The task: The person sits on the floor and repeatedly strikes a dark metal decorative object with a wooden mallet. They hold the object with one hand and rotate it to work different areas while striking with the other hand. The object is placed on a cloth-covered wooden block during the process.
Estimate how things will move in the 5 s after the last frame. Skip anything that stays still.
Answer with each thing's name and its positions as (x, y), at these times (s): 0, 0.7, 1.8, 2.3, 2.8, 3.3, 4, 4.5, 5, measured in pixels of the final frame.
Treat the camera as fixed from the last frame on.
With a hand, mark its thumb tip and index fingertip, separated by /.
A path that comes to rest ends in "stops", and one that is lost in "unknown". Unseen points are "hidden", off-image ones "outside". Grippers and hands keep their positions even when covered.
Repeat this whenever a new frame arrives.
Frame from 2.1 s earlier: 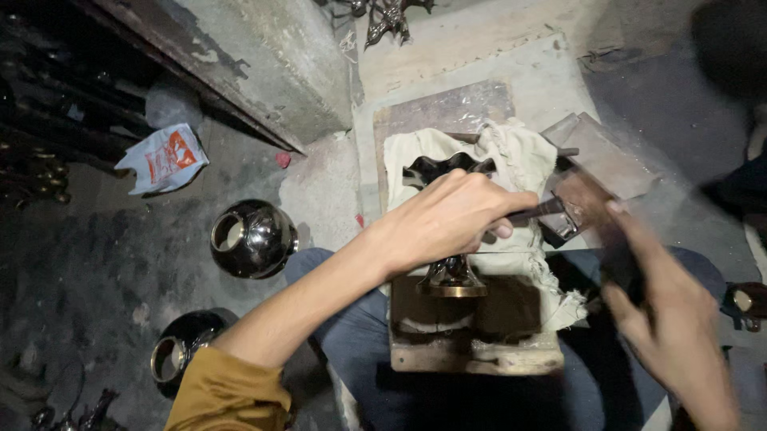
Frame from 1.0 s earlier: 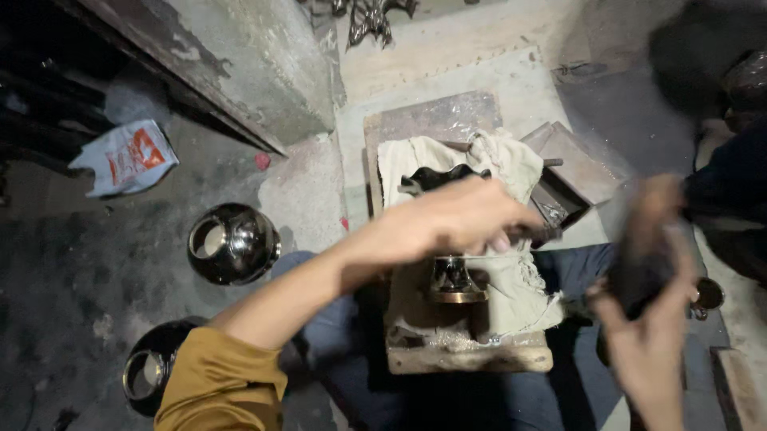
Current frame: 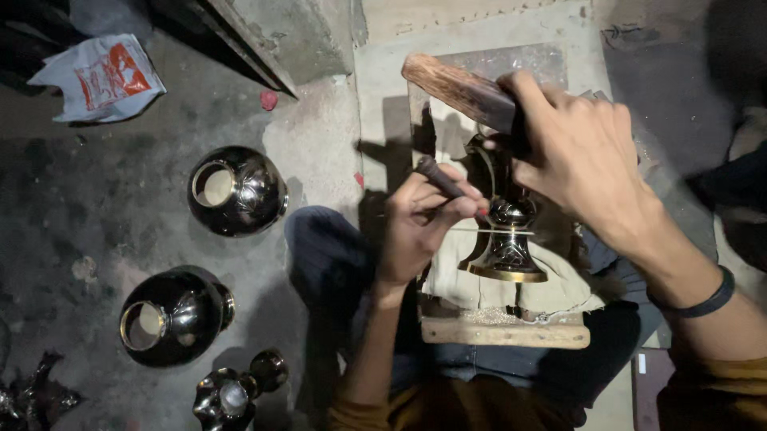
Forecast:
wooden mallet stick: (479, 101) (618, 117) (472, 125) (506, 68) (521, 40) (555, 97) (694, 117) (663, 194) (705, 256)
dark metal chisel: (448, 187) (472, 216) (437, 211) (435, 185) (449, 175) (478, 171) (511, 175) (548, 201) (539, 223)
black metal vase with fluted rim: (508, 210) (484, 197) stops
left hand: (470, 204)/(462, 180) (485, 219)/(491, 222) (444, 208)/(451, 201) (450, 190)/(451, 185) (451, 185)/(464, 175) (480, 179)/(490, 180) (475, 191)/(505, 161) (496, 189)/(543, 198) (523, 209)/(557, 214)
right hand: (510, 155)/(523, 89) (637, 171)/(636, 98) (506, 97)/(442, 39) (552, 41)/(510, 18) (567, 80)/(498, 29) (588, 87)/(541, 29) (647, 175)/(651, 110) (669, 239)/(689, 185) (664, 273)/(702, 237)

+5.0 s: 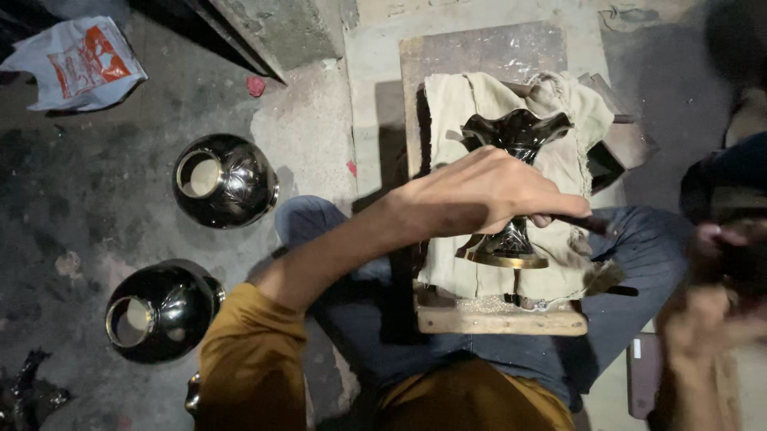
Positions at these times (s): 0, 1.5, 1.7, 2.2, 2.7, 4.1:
wooden mallet stick: (731, 251) (740, 82) (589, 128) (589, 140) (602, 152) (624, 140)
dark metal chisel: (575, 220) (498, 183) (499, 196) (480, 205) (487, 212) (523, 177)
left hand: (559, 206)/(593, 212) (502, 193)/(514, 200) (496, 194)/(513, 200) (489, 204)/(489, 205) (503, 202)/(508, 202) (522, 194)/(530, 188)
right hand: (688, 269)/(730, 233) (681, 137)/(688, 89) (664, 119)/(632, 64) (699, 120)/(613, 59) (711, 142)/(648, 77) (695, 162)/(689, 96)

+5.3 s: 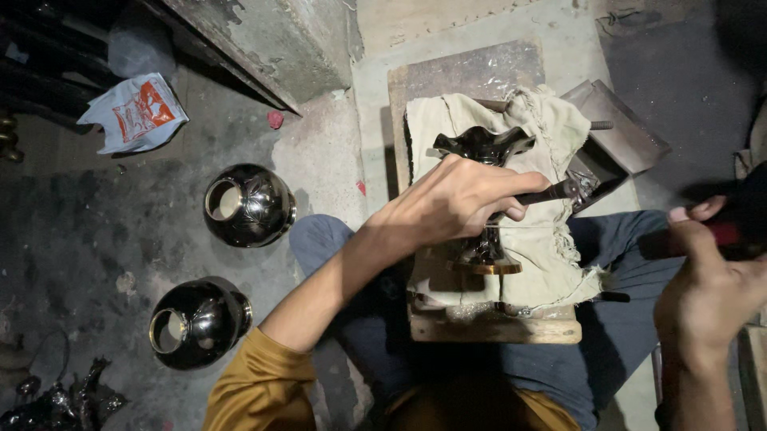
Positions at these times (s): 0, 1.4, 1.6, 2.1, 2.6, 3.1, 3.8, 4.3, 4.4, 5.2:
wooden mallet stick: (713, 237) (689, 129) (678, 125) (571, 165) (592, 193) (670, 122) (674, 126) (642, 176) (695, 158) (656, 214)
dark metal chisel: (542, 194) (489, 188) (491, 188) (488, 197) (495, 192) (503, 188) (533, 185) (553, 180) (560, 180) (568, 199)
left hand: (509, 193)/(537, 179) (473, 205)/(493, 205) (487, 198)/(492, 206) (487, 217)/(493, 205) (492, 209)/(498, 191) (499, 206)/(507, 201) (517, 201)/(523, 178) (507, 207)/(551, 171) (501, 208)/(559, 168) (511, 212)/(574, 184)
right hand: (676, 236)/(688, 238) (637, 181)/(613, 147) (637, 196)/(614, 145) (662, 164)/(610, 133) (656, 192)/(616, 145) (677, 185)/(661, 116) (676, 183)/(666, 102) (667, 219)/(681, 141) (673, 205)/(718, 132) (641, 236)/(696, 197)

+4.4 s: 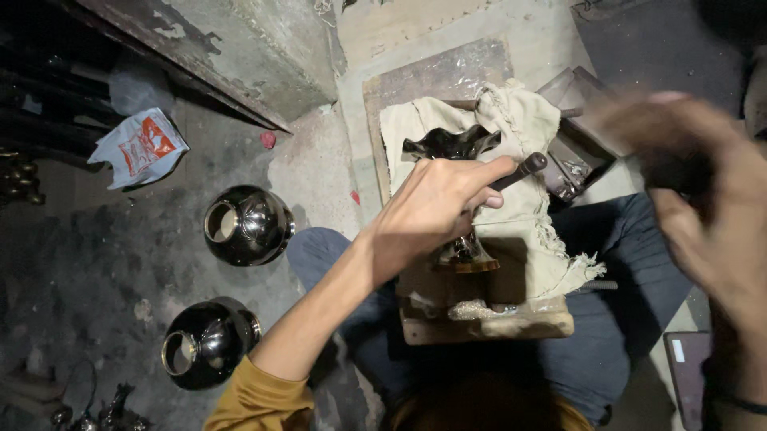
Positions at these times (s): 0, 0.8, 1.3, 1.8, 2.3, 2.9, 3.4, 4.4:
wooden mallet stick: (653, 138) (630, 198) (670, 146) (630, 138) (709, 102) (577, 81) (411, 98) (393, 169)
dark metal chisel: (515, 174) (530, 193) (487, 182) (495, 188) (495, 190) (398, 189) (382, 194) (413, 197)
left hand: (462, 208)/(510, 162) (476, 211)/(534, 176) (452, 206)/(483, 175) (472, 209)/(486, 181) (459, 205)/(482, 177) (417, 196)/(409, 185) (402, 202)/(394, 188) (419, 204)/(419, 191)
right hand: (639, 188)/(670, 109) (618, 222)/(667, 177) (607, 182)/(652, 143) (611, 199)/(584, 144) (633, 202)/(592, 121) (541, 138)/(564, 84) (459, 128)/(450, 86) (479, 100)/(389, 116)

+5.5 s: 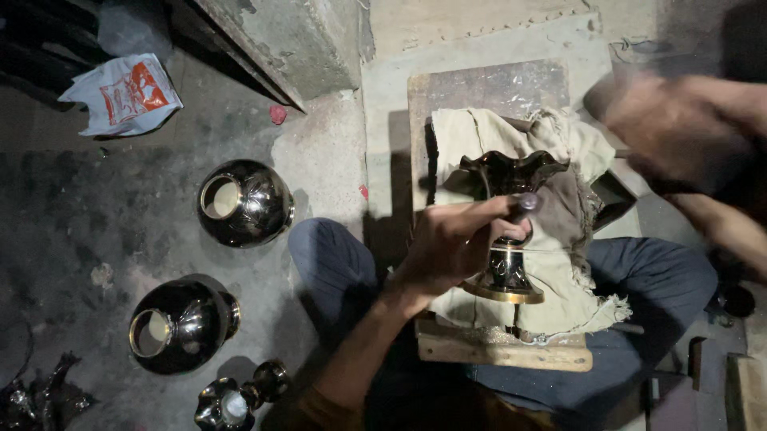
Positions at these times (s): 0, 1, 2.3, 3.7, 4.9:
wooden mallet stick: (671, 132) (555, 173) (578, 150) (715, 206) (598, 199)
dark metal chisel: (521, 208) (495, 218) (501, 209) (575, 220) (505, 220)
left hand: (518, 219)/(521, 225) (504, 224)/(510, 224) (512, 223)/(515, 215) (529, 221)/(575, 208) (518, 226)/(528, 233)
right hand: (665, 181)/(626, 161) (628, 187)/(559, 137) (647, 167)/(569, 98) (683, 255)/(706, 181) (664, 182)/(578, 131)

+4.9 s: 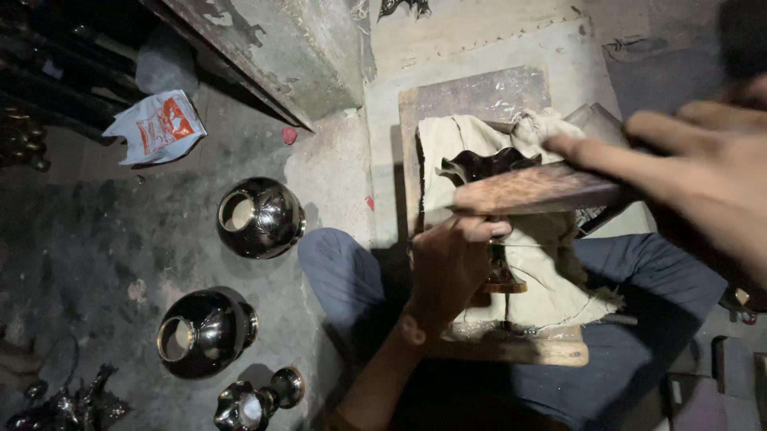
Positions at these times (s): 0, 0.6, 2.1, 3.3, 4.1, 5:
wooden mallet stick: (563, 188) (738, 129) (682, 136) (635, 218) (531, 116) (545, 91)
dark metal chisel: (482, 214) (489, 209) (540, 189) (572, 216) (384, 209) (440, 210)
left hand: (495, 220)/(503, 225) (508, 223)/(503, 213) (532, 219)/(527, 207) (524, 221)/(579, 195) (405, 217)/(401, 210) (460, 218)/(458, 216)
right hand: (625, 168)/(536, 126) (689, 203)/(742, 131) (665, 191)/(670, 108) (627, 235)/(665, 186) (517, 164)/(526, 123) (558, 133)/(553, 68)

